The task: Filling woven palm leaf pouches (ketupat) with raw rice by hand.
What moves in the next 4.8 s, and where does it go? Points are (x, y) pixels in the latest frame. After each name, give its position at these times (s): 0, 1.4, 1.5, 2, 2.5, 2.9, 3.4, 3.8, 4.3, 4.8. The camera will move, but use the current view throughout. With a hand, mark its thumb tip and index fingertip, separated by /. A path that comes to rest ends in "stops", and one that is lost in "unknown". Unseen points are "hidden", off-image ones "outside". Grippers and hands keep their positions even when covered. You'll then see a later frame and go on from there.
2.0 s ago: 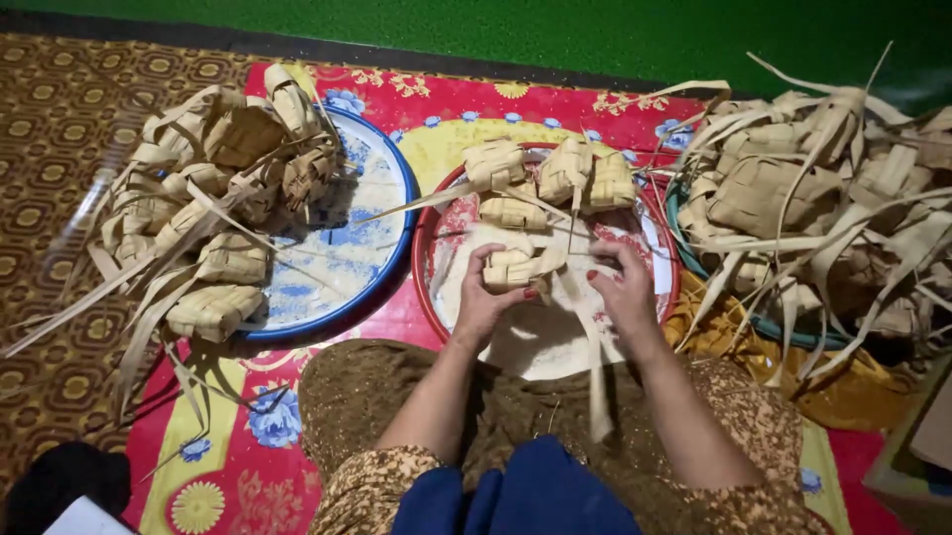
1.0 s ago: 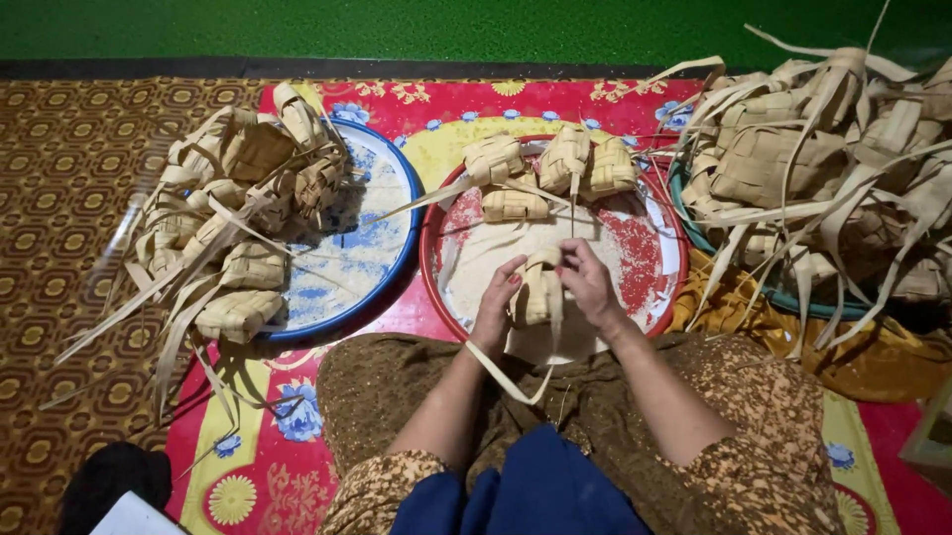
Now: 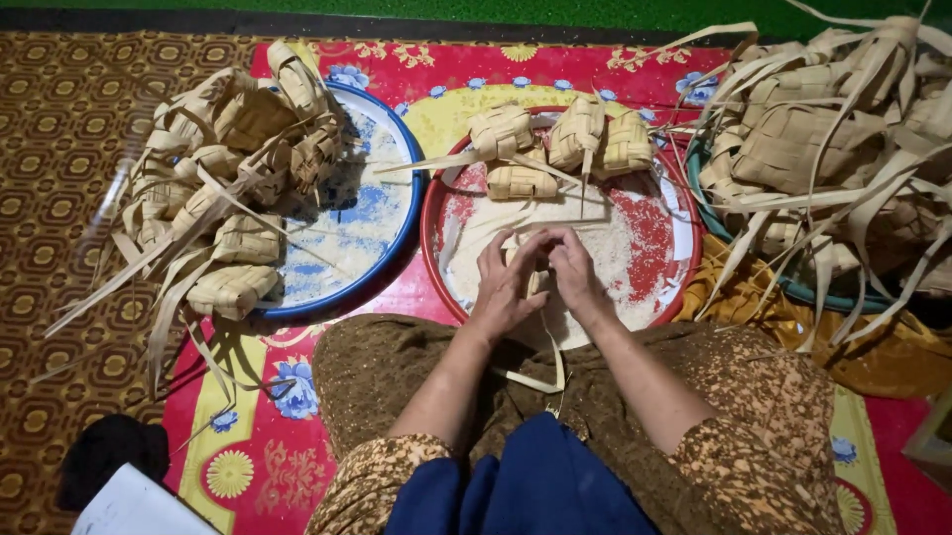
left hand: (549, 297)/(543, 234) (547, 295)/(529, 240) (546, 296)/(529, 241) stops
right hand: (549, 248)/(538, 236) (591, 212)/(564, 206) (604, 214)/(596, 209) (599, 222)/(585, 219) (606, 194)/(573, 203) (574, 255)/(575, 254) (610, 190)/(588, 204) (619, 185)/(579, 192) (584, 249)/(566, 248) (607, 180)/(584, 194)

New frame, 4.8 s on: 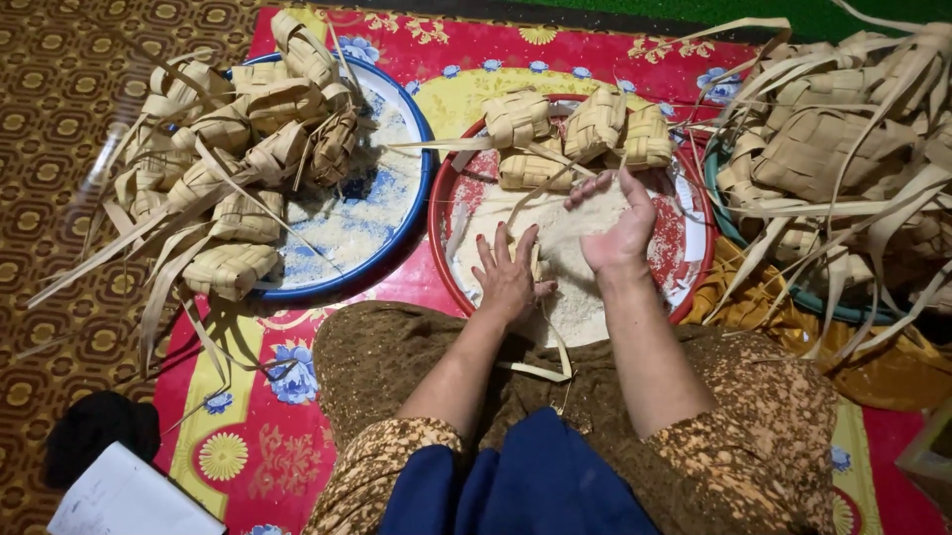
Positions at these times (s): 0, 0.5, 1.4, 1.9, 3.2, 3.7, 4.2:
woven palm leaf pouch: (530, 263) (521, 255) (509, 234) (511, 234) (540, 271) stops
left hand: (552, 288)/(534, 228) (537, 268)/(523, 225) (533, 247)/(508, 198) (536, 240)/(508, 192) (562, 302)/(542, 241) (580, 291)/(546, 237) (570, 282)/(546, 236)
right hand: (630, 168)/(606, 181) (554, 318)/(551, 284) (519, 280)/(513, 257) (525, 232)/(512, 226) (628, 197)/(607, 198) (633, 160)/(603, 178) (669, 229)/(663, 227)

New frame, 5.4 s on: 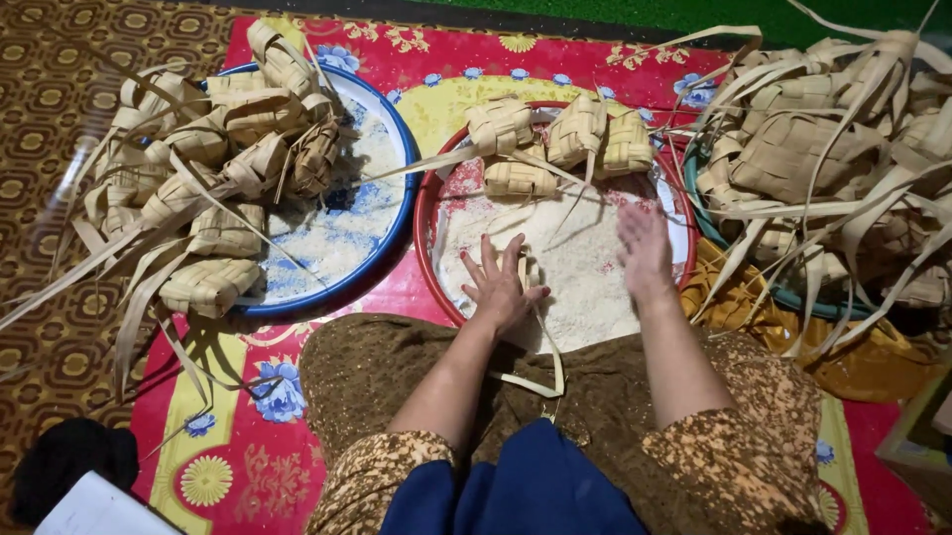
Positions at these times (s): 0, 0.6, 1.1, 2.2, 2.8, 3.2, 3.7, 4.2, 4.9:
woven palm leaf pouch: (524, 273) (517, 274) (524, 275) (524, 273) (512, 248) (517, 271) stops
left hand: (546, 290)/(522, 236) (542, 292)/(521, 238) (550, 290)/(524, 238) (547, 291)/(522, 238) (528, 259)/(512, 223) (536, 292)/(515, 242) (541, 290)/(523, 242) stops
right hand: (650, 203)/(616, 203) (610, 188)/(585, 202) (618, 205)/(595, 222) (536, 251)/(535, 239) (507, 265)/(503, 252) (528, 265)/(524, 256) (582, 235)/(559, 236) (607, 184)/(584, 193) (565, 248)/(567, 270)

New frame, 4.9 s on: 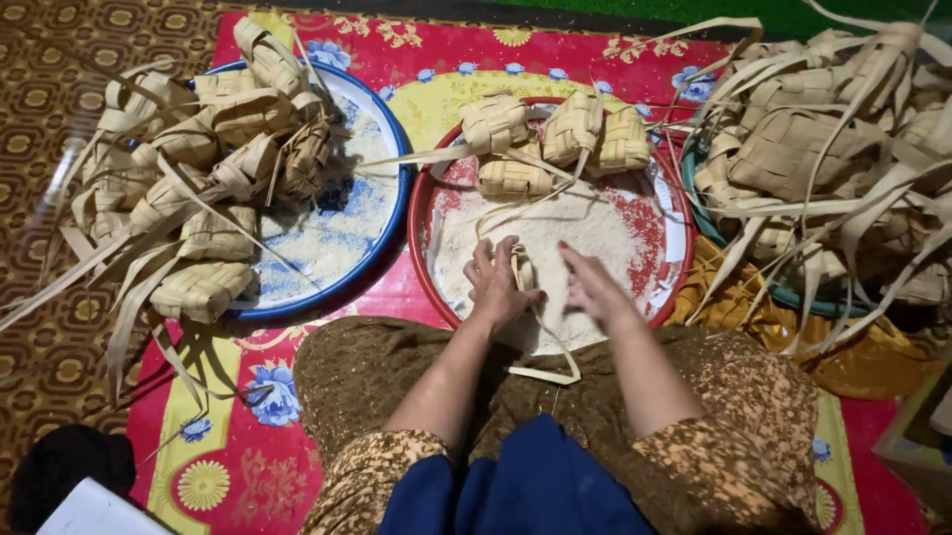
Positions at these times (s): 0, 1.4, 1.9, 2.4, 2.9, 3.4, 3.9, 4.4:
left hand: (543, 294)/(516, 240) (545, 294)/(514, 240) (544, 292)/(512, 239) (540, 293)/(511, 241) (537, 275)/(511, 227) (544, 291)/(519, 229) (548, 303)/(518, 244) (534, 287)/(517, 247)
right hand: (564, 245)/(566, 267) (589, 213)/(572, 215) (582, 191)/(563, 204) (519, 260)/(517, 267) (530, 250)/(530, 251) (562, 251)/(556, 255) (598, 194)/(579, 204) (524, 264)/(522, 268)

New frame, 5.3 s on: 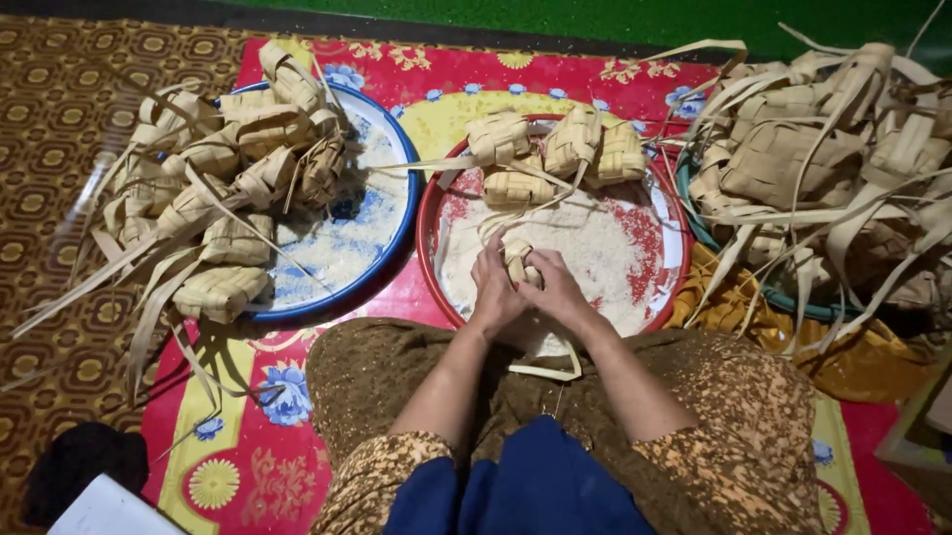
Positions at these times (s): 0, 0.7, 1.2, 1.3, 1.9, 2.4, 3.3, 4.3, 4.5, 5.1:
woven palm leaf pouch: (521, 263) (556, 255) (551, 272) (549, 275) (545, 267) (538, 267) (532, 257) (529, 281) (531, 285) (539, 279)
left hand: (534, 294)/(504, 229) (572, 298)/(533, 225) (573, 306)/(529, 222) (571, 306)/(549, 233) (571, 300)/(548, 233) (569, 304)/(538, 224) (537, 289)/(515, 244) (517, 252)/(528, 257) (523, 255)/(530, 250) (554, 293)/(543, 264)
right hand: (517, 287)/(523, 267) (581, 243)/(563, 249) (567, 264)/(555, 270) (566, 265)/(554, 270) (560, 257)/(542, 264) (555, 254)/(543, 262) (538, 280)/(538, 259) (536, 272)/(531, 265) (537, 268)/(534, 266) (542, 258)/(544, 248)

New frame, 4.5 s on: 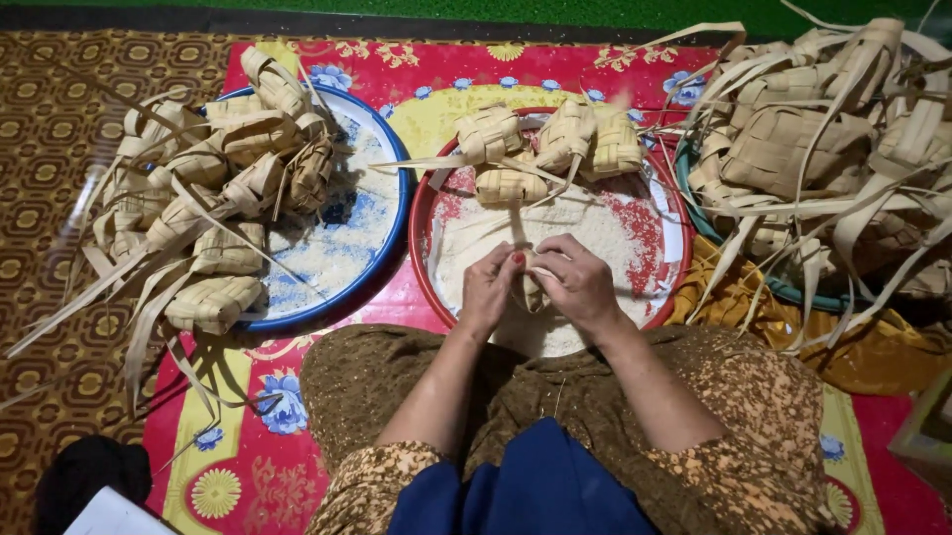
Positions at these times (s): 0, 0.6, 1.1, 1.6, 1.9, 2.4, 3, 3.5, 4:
woven palm leaf pouch: (528, 285) (537, 280) (535, 277) (537, 257) (547, 256) (901, 48) hidden hidden hidden
left hand: (520, 255)/(527, 249) (553, 293)/(541, 263) (532, 266)/(535, 259) (533, 271)/(534, 268) (541, 270)/(538, 238) (499, 242)/(495, 222) (500, 235)/(492, 202) (495, 224)/(485, 198) (501, 225)/(493, 204)
right hand: (534, 268)/(532, 266) (538, 258)/(539, 248) (558, 242)/(556, 223) (540, 266)/(528, 260) (576, 222)/(578, 240) outside (615, 244)/(641, 220) (598, 242)/(593, 216) (544, 248)/(547, 226)

